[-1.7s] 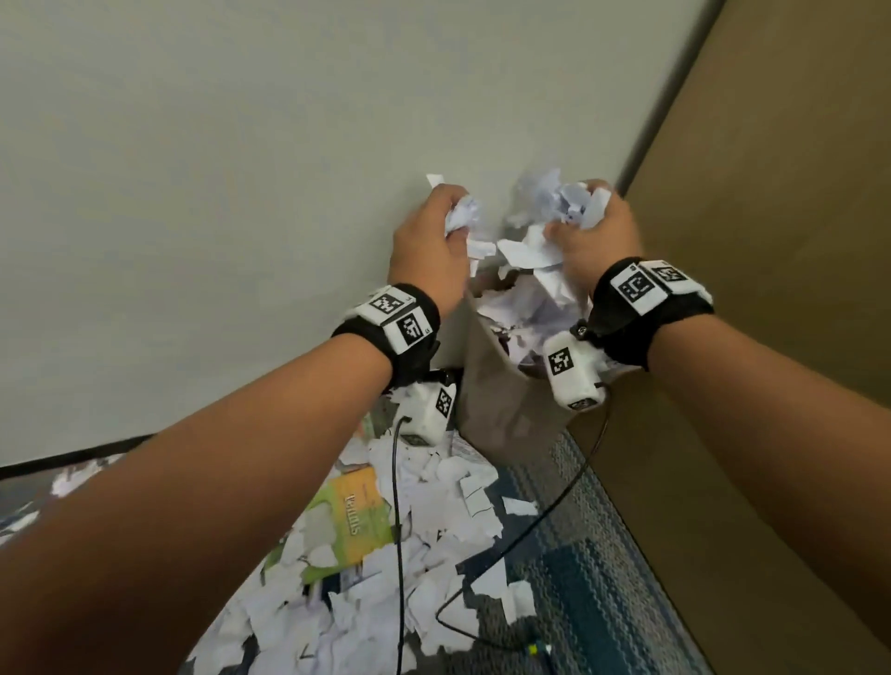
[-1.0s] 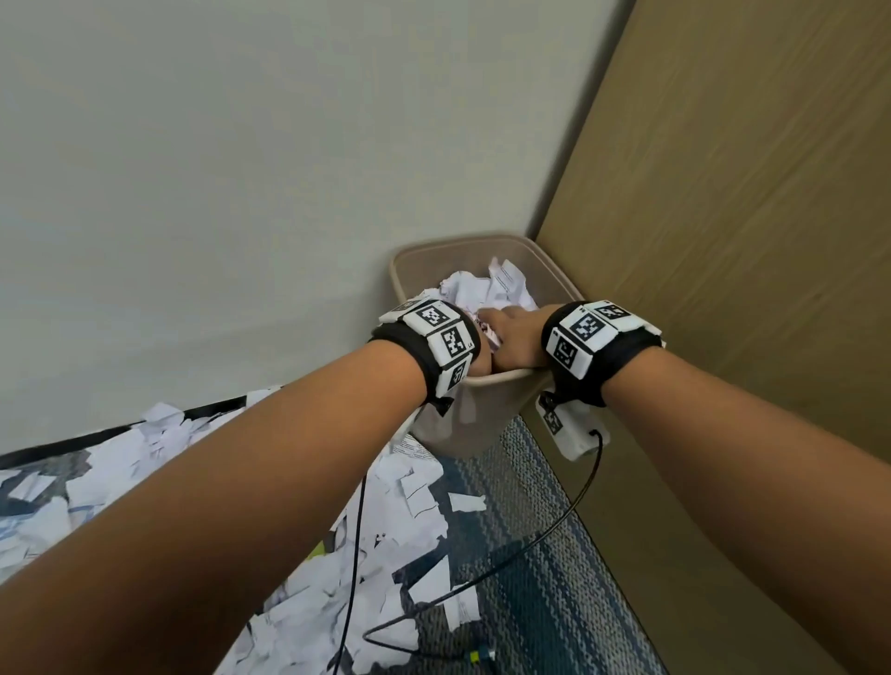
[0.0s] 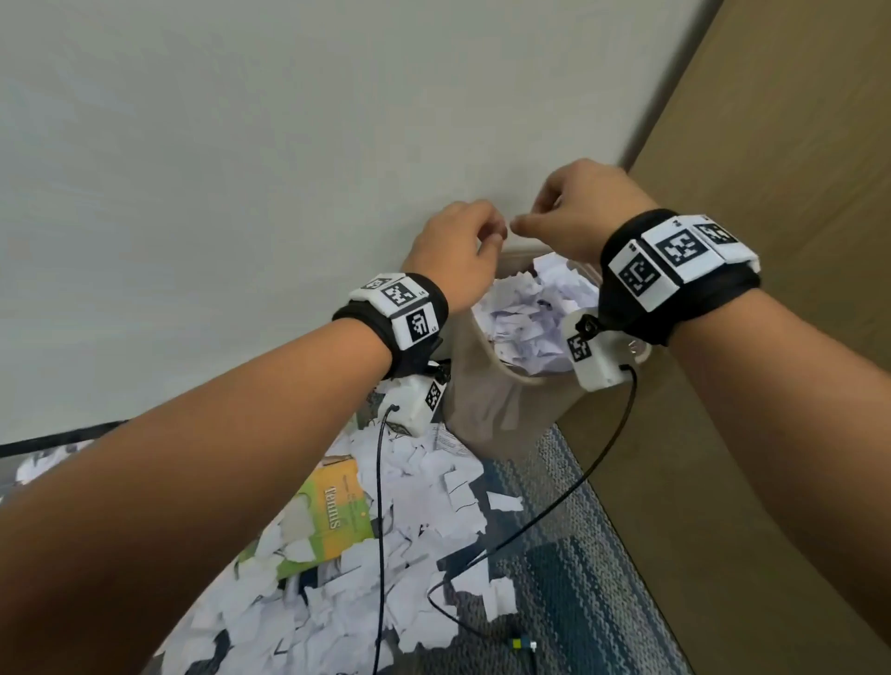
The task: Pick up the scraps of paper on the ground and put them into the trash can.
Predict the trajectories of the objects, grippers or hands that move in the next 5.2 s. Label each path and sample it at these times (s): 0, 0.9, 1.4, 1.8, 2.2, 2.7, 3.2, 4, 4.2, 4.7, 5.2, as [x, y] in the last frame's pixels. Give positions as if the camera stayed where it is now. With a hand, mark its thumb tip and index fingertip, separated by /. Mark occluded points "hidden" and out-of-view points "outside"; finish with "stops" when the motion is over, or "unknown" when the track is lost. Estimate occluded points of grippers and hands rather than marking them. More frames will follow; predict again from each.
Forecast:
green and orange Tennis book: [320, 515] [320, 515] [320, 515] [320, 515] [312, 496] [321, 446] stops
bunch of white paper scraps: hidden hidden hidden hidden hidden hidden hidden hidden hidden [105, 646] outside
left hand: [494, 237]/[501, 236] [120, 508]/[99, 465] [39, 556]/[47, 504] [44, 577]/[13, 538] outside/[31, 591] [46, 513]/[85, 486] [67, 594]/[122, 521] [94, 609]/[113, 561] outside/[122, 612] [40, 639]/[88, 580] outside
right hand: [512, 221]/[533, 223] [397, 541]/[375, 451] [391, 569]/[378, 490] [356, 566]/[356, 466] [298, 589]/[258, 516] [254, 537]/[245, 474] outside/[120, 605] outside outside [201, 652]/[182, 631] outside/[57, 628]

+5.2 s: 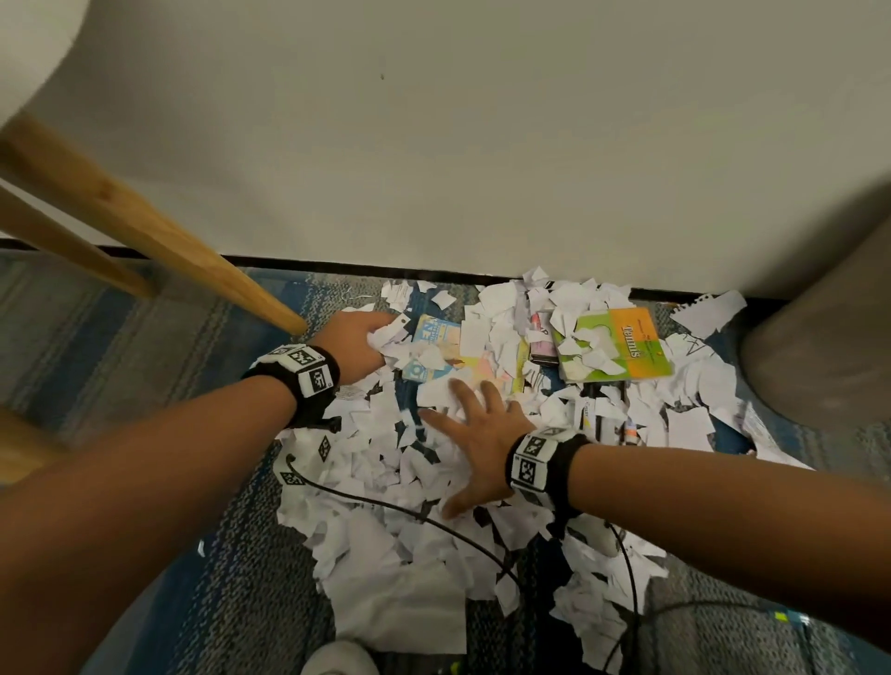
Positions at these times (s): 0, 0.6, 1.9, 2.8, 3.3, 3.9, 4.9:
bunch of white paper scraps: [393, 338] [432, 315] outside outside outside outside hidden
left hand: [394, 354]/[400, 333] [425, 329]/[432, 313] outside outside outside [665, 239]/[665, 240] [481, 373]/[459, 326]
right hand: [445, 512]/[425, 409] [485, 460]/[470, 439] outside outside outside [729, 279]/[732, 252] [578, 361]/[580, 331]

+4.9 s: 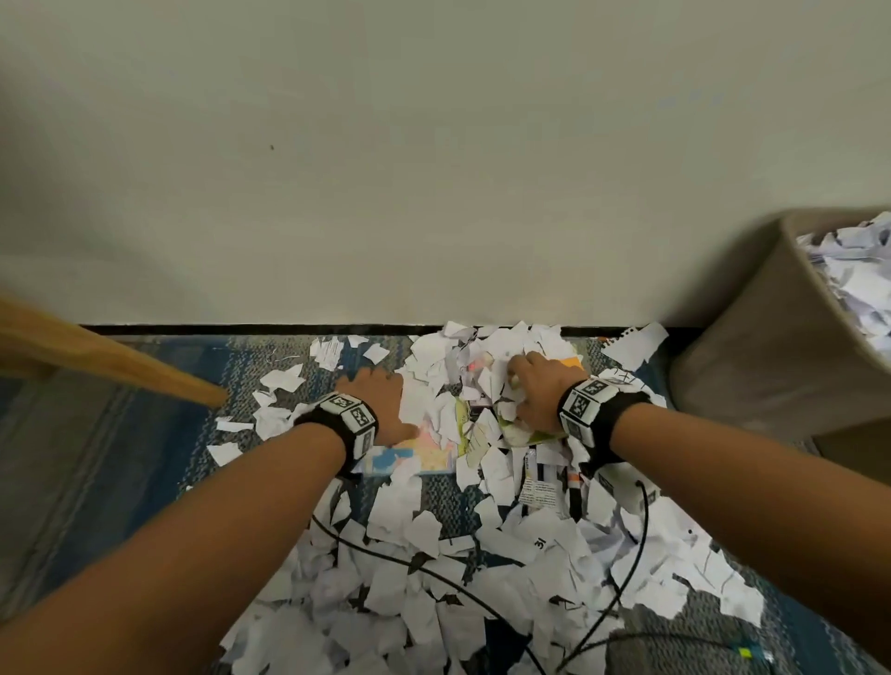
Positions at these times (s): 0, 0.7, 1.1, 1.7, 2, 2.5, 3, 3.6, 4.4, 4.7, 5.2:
bunch of white paper scraps: hidden hidden hidden hidden hidden hidden [419, 365] [399, 368] [353, 357] [289, 384] [325, 409]
left hand: [420, 429]/[395, 380] [417, 365]/[388, 336] [463, 377]/[422, 335] [352, 352]/[312, 337] [384, 375]/[369, 343] [431, 369]/[430, 345] [384, 349]/[376, 331] [414, 391]/[393, 343] [330, 361]/[339, 348] [282, 401]/[289, 361] [331, 421]/[310, 391]
right hand: [516, 408]/[516, 376] [524, 368]/[557, 339] [474, 379]/[506, 337] [483, 360]/[526, 341] [457, 379]/[486, 347] [471, 356]/[498, 341] [453, 360]/[463, 339] [410, 415]/[403, 327] [422, 393]/[396, 361] [421, 369]/[408, 358] [330, 428]/[348, 361]

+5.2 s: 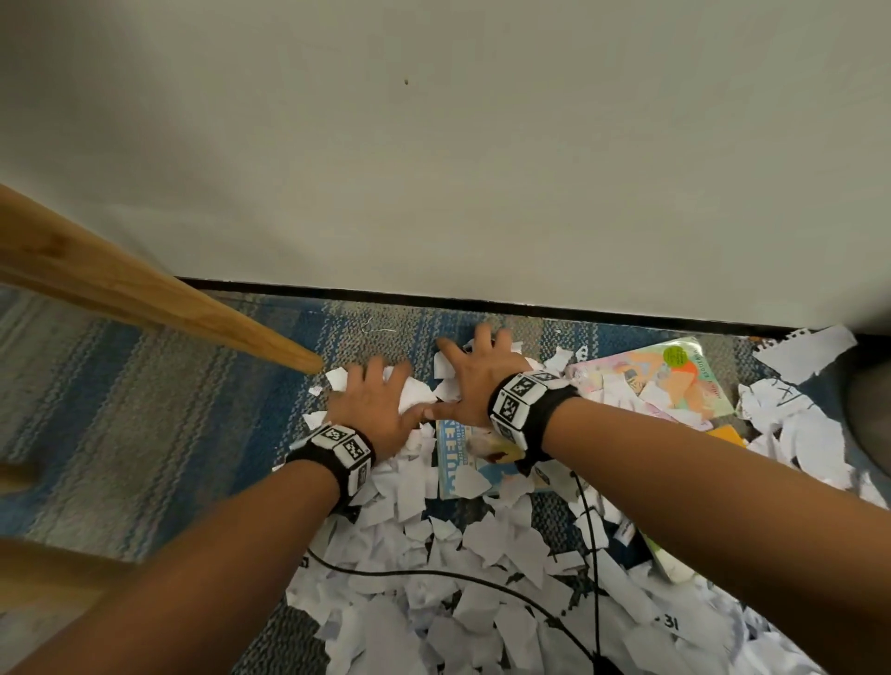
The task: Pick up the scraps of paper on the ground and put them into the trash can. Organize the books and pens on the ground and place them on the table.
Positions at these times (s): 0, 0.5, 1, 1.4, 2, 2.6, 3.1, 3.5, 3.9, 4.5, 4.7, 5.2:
pink illustrated book: [654, 383] [654, 383] [654, 383] [654, 383] [654, 383] [654, 383] [654, 383] [654, 383] [654, 383] [654, 383] [654, 383] [676, 388]
bunch of white paper scraps: [422, 390] [410, 400] [419, 419] [420, 409] [462, 336] outside outside outside outside hidden hidden hidden
left hand: [426, 403]/[404, 367] [383, 396]/[398, 381] [445, 465]/[435, 394] [411, 435]/[422, 416] [455, 321]/[469, 320] outside outside outside outside [693, 330]/[687, 325] [602, 378]/[579, 364] [604, 387]/[584, 371]
right hand: [427, 411]/[446, 339] [492, 338]/[489, 333] [532, 419]/[499, 371] [533, 387]/[510, 374] [606, 314]/[601, 313] outside outside outside outside [872, 375]/[860, 361] [801, 431]/[797, 422] [717, 418]/[721, 384]

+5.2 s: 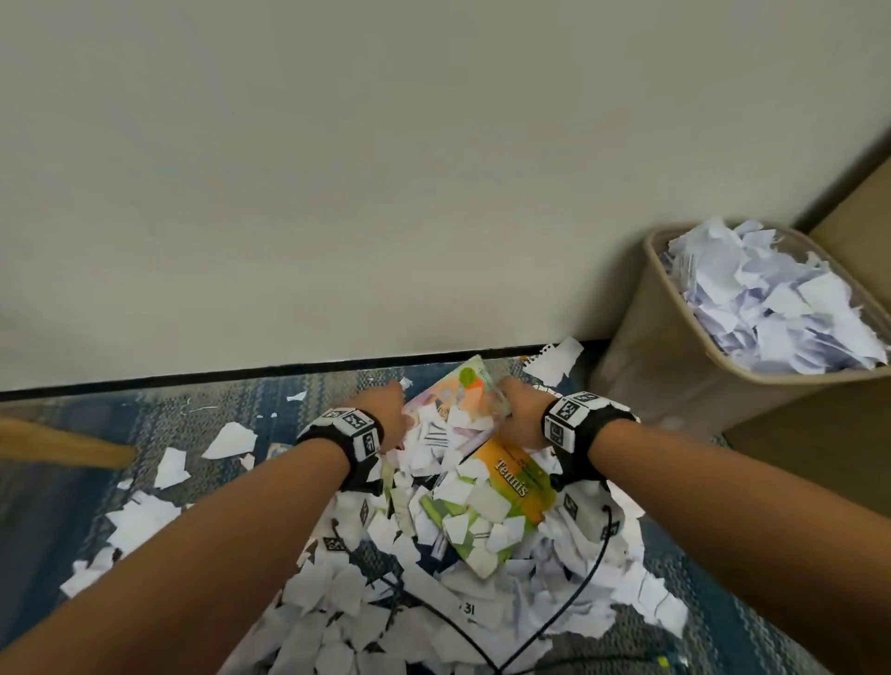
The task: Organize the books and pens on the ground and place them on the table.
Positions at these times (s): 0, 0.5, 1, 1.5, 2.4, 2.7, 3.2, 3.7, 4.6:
pink illustrated book: [452, 404] [451, 365] [437, 354] [416, 371] stops
green and orange Tennis book: [491, 504] [491, 504] [491, 504] [491, 504] [496, 531] [490, 538] [495, 542] [473, 433] [462, 420]
light blue Queen book: [340, 501] [340, 501] [340, 501] [340, 501] [358, 509] [342, 535] [332, 489] [339, 487] [355, 482]
left hand: [410, 416]/[396, 406] [392, 352]/[400, 322] [383, 421]/[385, 379] [421, 440]/[435, 433] [369, 540]/[377, 463] [325, 544]/[346, 480] [326, 482]/[314, 458] [327, 408]/[380, 358] [387, 395]/[380, 382]
right hand: [492, 422]/[499, 394] [505, 363]/[503, 361] [495, 351]/[504, 325] [450, 411]/[449, 388] [493, 502]/[470, 442] [512, 541]/[476, 451] [511, 510]/[492, 470] [441, 386]/[453, 384] [450, 362]/[459, 359]

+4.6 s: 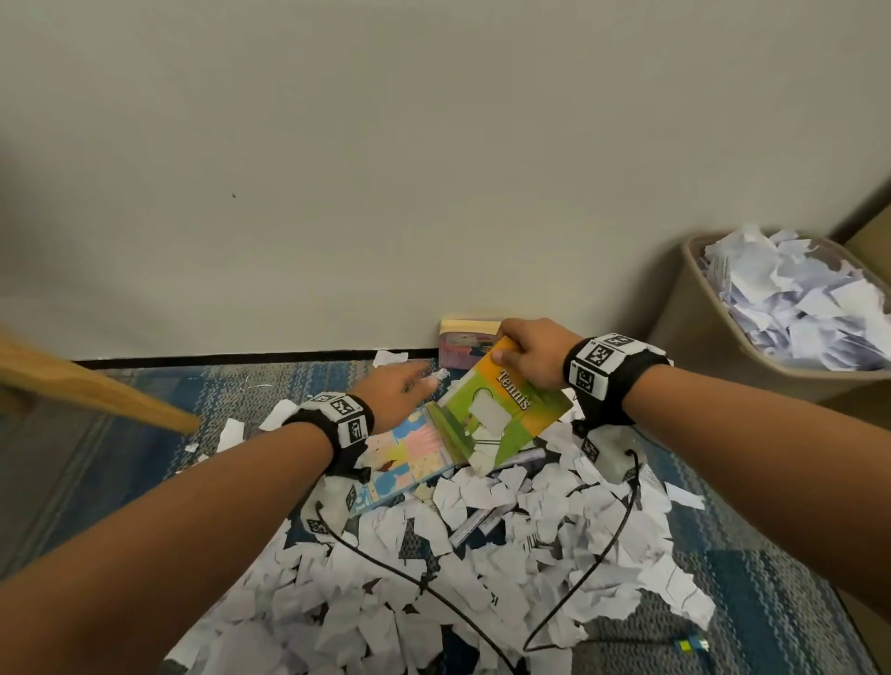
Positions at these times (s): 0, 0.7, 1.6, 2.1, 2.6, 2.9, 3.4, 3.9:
pink illustrated book: [468, 344] [468, 344] [449, 355] [337, 399] [375, 394] stops
green and orange Tennis book: [501, 406] [400, 453] [352, 401] [319, 436] stops
light blue Queen book: [401, 457] [354, 495] [316, 451] [311, 468] stops
white marker with black cap: [518, 459] [518, 459] [518, 459] [518, 459] [518, 459] [516, 460] [527, 459] [526, 362]
white marker with black cap: [471, 525] [471, 525] [471, 525] [471, 525] [471, 525] [485, 506] [511, 475] [475, 363]
white marker with black cap: [494, 519] [494, 519] [494, 519] [494, 519] [494, 519] [497, 498] [502, 461] [464, 357]
left hand: [433, 379]/[425, 368] [366, 465]/[348, 438] [325, 401]/[324, 404] [276, 382]/[278, 395] [400, 435]/[381, 440] [498, 513]/[484, 495] [483, 468]/[473, 471] [466, 368]/[454, 321]
right hand: [494, 351]/[501, 349] [475, 392]/[481, 383] [511, 366]/[506, 354] [416, 359]/[429, 340] [565, 465]/[564, 466] [560, 470]/[531, 437] [557, 491]/[558, 467] [551, 393]/[567, 365]

